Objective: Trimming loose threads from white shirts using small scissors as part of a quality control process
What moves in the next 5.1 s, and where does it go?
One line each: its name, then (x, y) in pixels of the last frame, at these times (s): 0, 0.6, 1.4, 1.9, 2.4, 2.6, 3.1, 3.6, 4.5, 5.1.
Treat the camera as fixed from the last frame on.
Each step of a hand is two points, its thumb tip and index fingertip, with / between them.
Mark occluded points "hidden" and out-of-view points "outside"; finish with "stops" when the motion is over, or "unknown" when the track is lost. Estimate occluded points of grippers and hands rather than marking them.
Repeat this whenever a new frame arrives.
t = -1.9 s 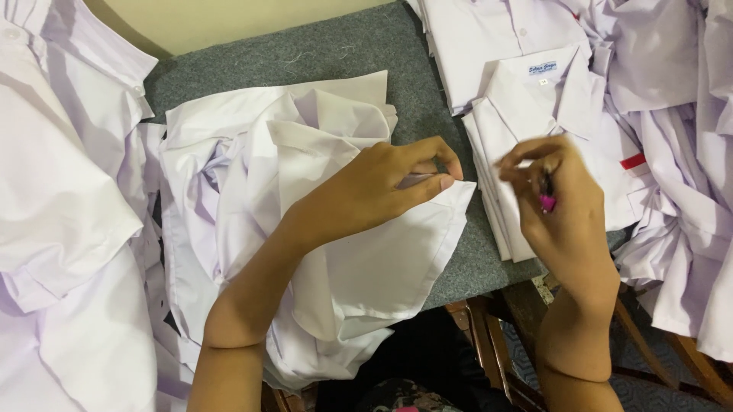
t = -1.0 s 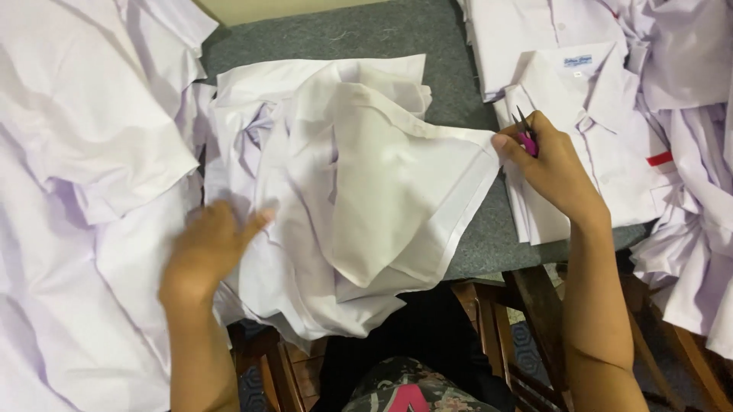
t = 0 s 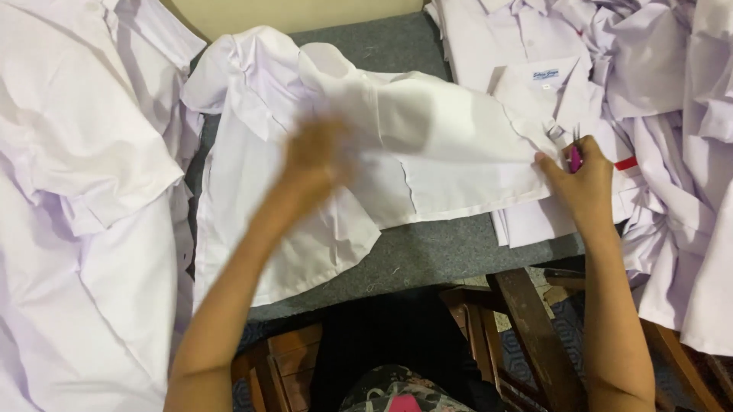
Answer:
white shirt with black pocket badge: (344, 149) (343, 151) (342, 148) (341, 158) (335, 164) (332, 167) (332, 166) (343, 163) (347, 237) (362, 240)
pink-handled thread snips: (575, 153) (434, 197) (428, 226) (528, 181) (424, 215) (417, 222) (465, 203) (450, 241) (417, 386) (435, 256)
left hand: (352, 149)/(358, 153) (293, 258)/(319, 238) (214, 268)/(233, 254) (278, 328)/(300, 310) (236, 264)/(226, 265) (257, 277)/(242, 277) (224, 236)/(246, 274) (229, 241)/(210, 210) (174, 396)/(184, 344) (301, 250)/(271, 266)
right hand: (539, 157)/(566, 162) (414, 206)/(429, 200) (418, 238)/(422, 211) (531, 182)/(533, 171) (401, 231)/(422, 223) (394, 245)/(411, 224) (450, 207)/(461, 208) (428, 246)/(442, 250) (406, 399)/(416, 395) (419, 276)/(427, 241)

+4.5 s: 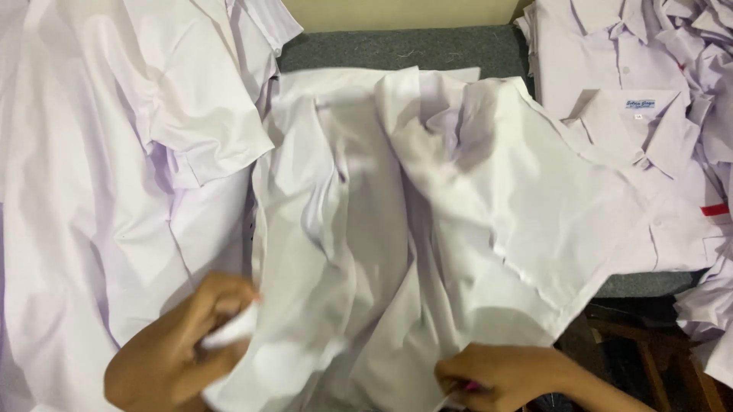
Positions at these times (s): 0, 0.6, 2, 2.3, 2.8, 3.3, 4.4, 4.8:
white shirt with black pocket badge: (418, 229) (422, 236) (398, 239) (398, 238) (447, 205) (458, 213) (436, 174) (438, 173)
pink-handled thread snips: (466, 388) (498, 264) (543, 233) (544, 207) (722, 53) (728, 49) (694, 95) (656, 104)
left hand: (245, 346)/(258, 299) (366, 234)/(334, 244) (388, 263)/(382, 261) (379, 249)/(375, 254) (407, 267)/(417, 234) (346, 115)/(354, 131) (285, 20)/(273, 56) (311, 39)/(304, 35)
right hand: (454, 399)/(464, 397) (478, 281)/(491, 248) (513, 243)/(541, 244) (541, 201)/(533, 218) (658, 83)/(707, 70) (662, 43)/(713, 67) (649, 58)/(649, 80) (610, 72)/(614, 79)

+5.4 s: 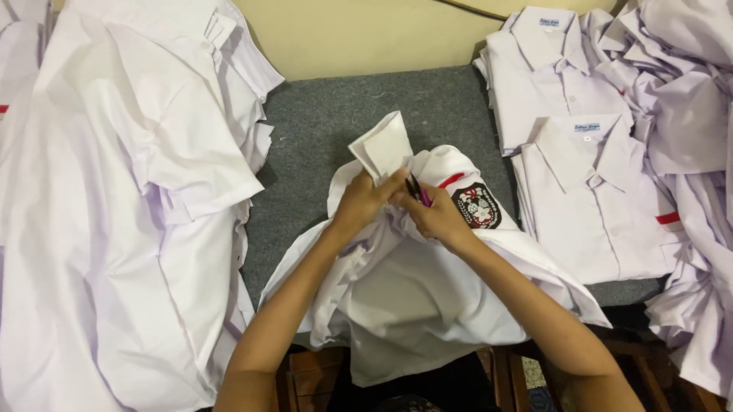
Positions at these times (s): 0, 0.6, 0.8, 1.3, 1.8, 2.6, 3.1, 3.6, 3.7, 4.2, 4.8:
white shirt with black pocket badge: (418, 257) (410, 245) (408, 244) (402, 229) (388, 235) (384, 250) (389, 258) (384, 256) (383, 254) (384, 247) (385, 246)
pink-handled thread snips: (418, 191) (491, 220) (490, 216) (498, 264) (436, 373) (556, 170) (495, 174) (427, 183) (433, 183) (464, 169) (450, 193)
left hand: (416, 173)/(395, 174) (354, 144)/(354, 153) (351, 143)/(355, 165) (325, 131)/(328, 124) (326, 101)/(325, 117) (313, 273)/(310, 277) (325, 197)/(322, 181) (374, 190)/(366, 165) (370, 186)/(360, 160) (333, 180)/(346, 173) (380, 201)/(384, 205)
right hand: (399, 196)/(406, 208) (468, 227)/(486, 238) (465, 216)/(482, 229) (477, 273)/(507, 269) (435, 380)/(411, 373) (536, 157)/(540, 158) (483, 176)/(482, 160) (426, 189)/(425, 174) (431, 187)/(431, 172) (457, 170)/(465, 159) (423, 199)/(419, 189)

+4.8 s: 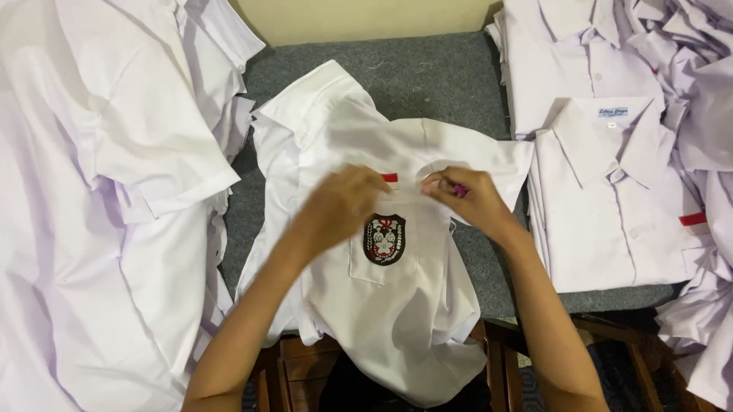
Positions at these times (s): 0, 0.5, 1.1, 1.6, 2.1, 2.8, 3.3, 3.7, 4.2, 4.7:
white shirt with black pocket badge: (378, 246) (378, 246) (386, 228) stops
pink-handled thread snips: (454, 188) (436, 211) (451, 193) (446, 201) (457, 210) stops
left hand: (373, 196)/(378, 199) (399, 209)/(387, 208) (415, 177)/(416, 185) (416, 210)/(419, 194) (414, 209)/(417, 202) stops
right hand: (422, 193)/(419, 182) (417, 213)/(412, 207) (424, 194)/(424, 189) (427, 200)/(424, 197) (444, 214)/(441, 197) (433, 223)/(438, 206) (434, 219)/(439, 206) (435, 218)/(438, 208) (438, 220)/(440, 207) (438, 221)/(439, 214)

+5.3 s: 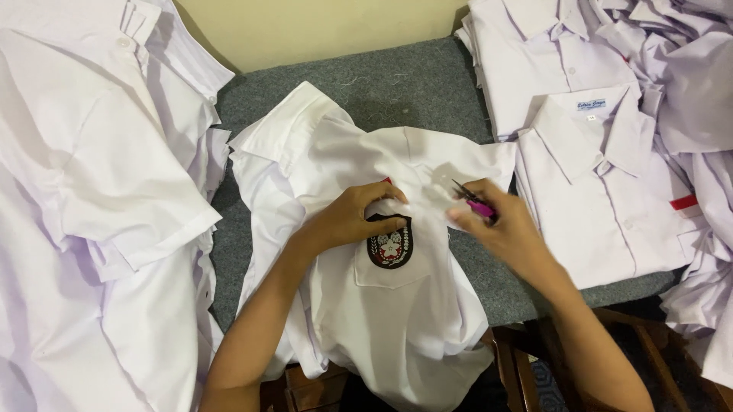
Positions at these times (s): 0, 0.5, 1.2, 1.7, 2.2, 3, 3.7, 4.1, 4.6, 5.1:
white shirt with black pocket badge: (376, 252) (368, 258) (363, 262) (371, 272) (371, 269) (365, 219) (367, 230) (368, 234) (367, 228) (365, 226)
pink-handled thread snips: (475, 204) (463, 289) (494, 189) (532, 151) (459, 213) (482, 113) (535, 299) (545, 308) (513, 328) (513, 291)
left hand: (404, 226)/(405, 203) (391, 211)/(395, 196) (348, 221)/(354, 205) (249, 267)/(239, 249) (293, 248)/(279, 250) (295, 139)/(226, 113) (331, 329)/(361, 320) (377, 391)/(378, 363) (431, 378)/(441, 374) (442, 368)/(449, 332)
right hand: (454, 222)/(456, 199) (441, 309)/(453, 306) (477, 197)/(489, 189) (510, 166)/(509, 150) (440, 230)/(448, 225) (475, 127)/(476, 127) (506, 304)/(502, 299) (519, 306)/(519, 295) (489, 328)/(480, 314) (482, 282)/(526, 315)

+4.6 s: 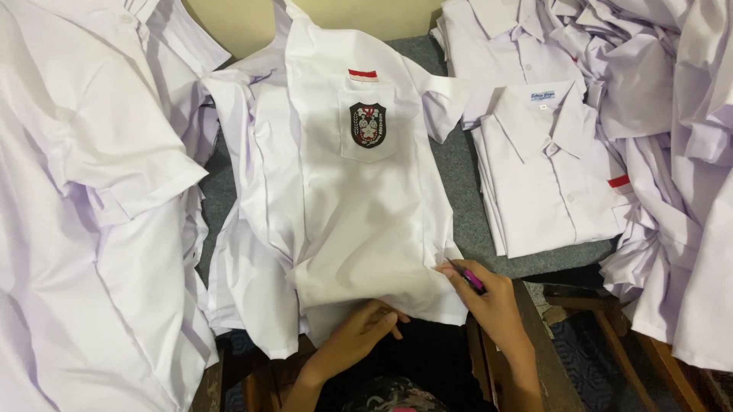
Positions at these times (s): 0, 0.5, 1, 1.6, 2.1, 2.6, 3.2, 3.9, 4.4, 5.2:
pink-handled thread snips: (468, 277) (468, 244) (478, 269) (448, 254) (476, 244) (448, 240) (458, 250) (475, 250) (436, 270) (450, 293)
left hand: (395, 316)/(405, 316) (403, 302)/(414, 281) (401, 296)/(402, 278) (391, 289)/(382, 309) (367, 267)/(363, 276) (367, 270)/(369, 262) (366, 271)/(359, 287) (369, 277)/(348, 301) (371, 280)/(349, 310) (361, 303)/(355, 254)
right hand: (448, 278)/(442, 267) (443, 238)/(478, 264) (452, 267)/(447, 253) (419, 252)/(416, 242) (451, 234)/(447, 237) (421, 238)/(423, 244) (425, 250)/(431, 232) (448, 241)/(449, 246) (408, 268)/(404, 252) (412, 294)/(424, 291)

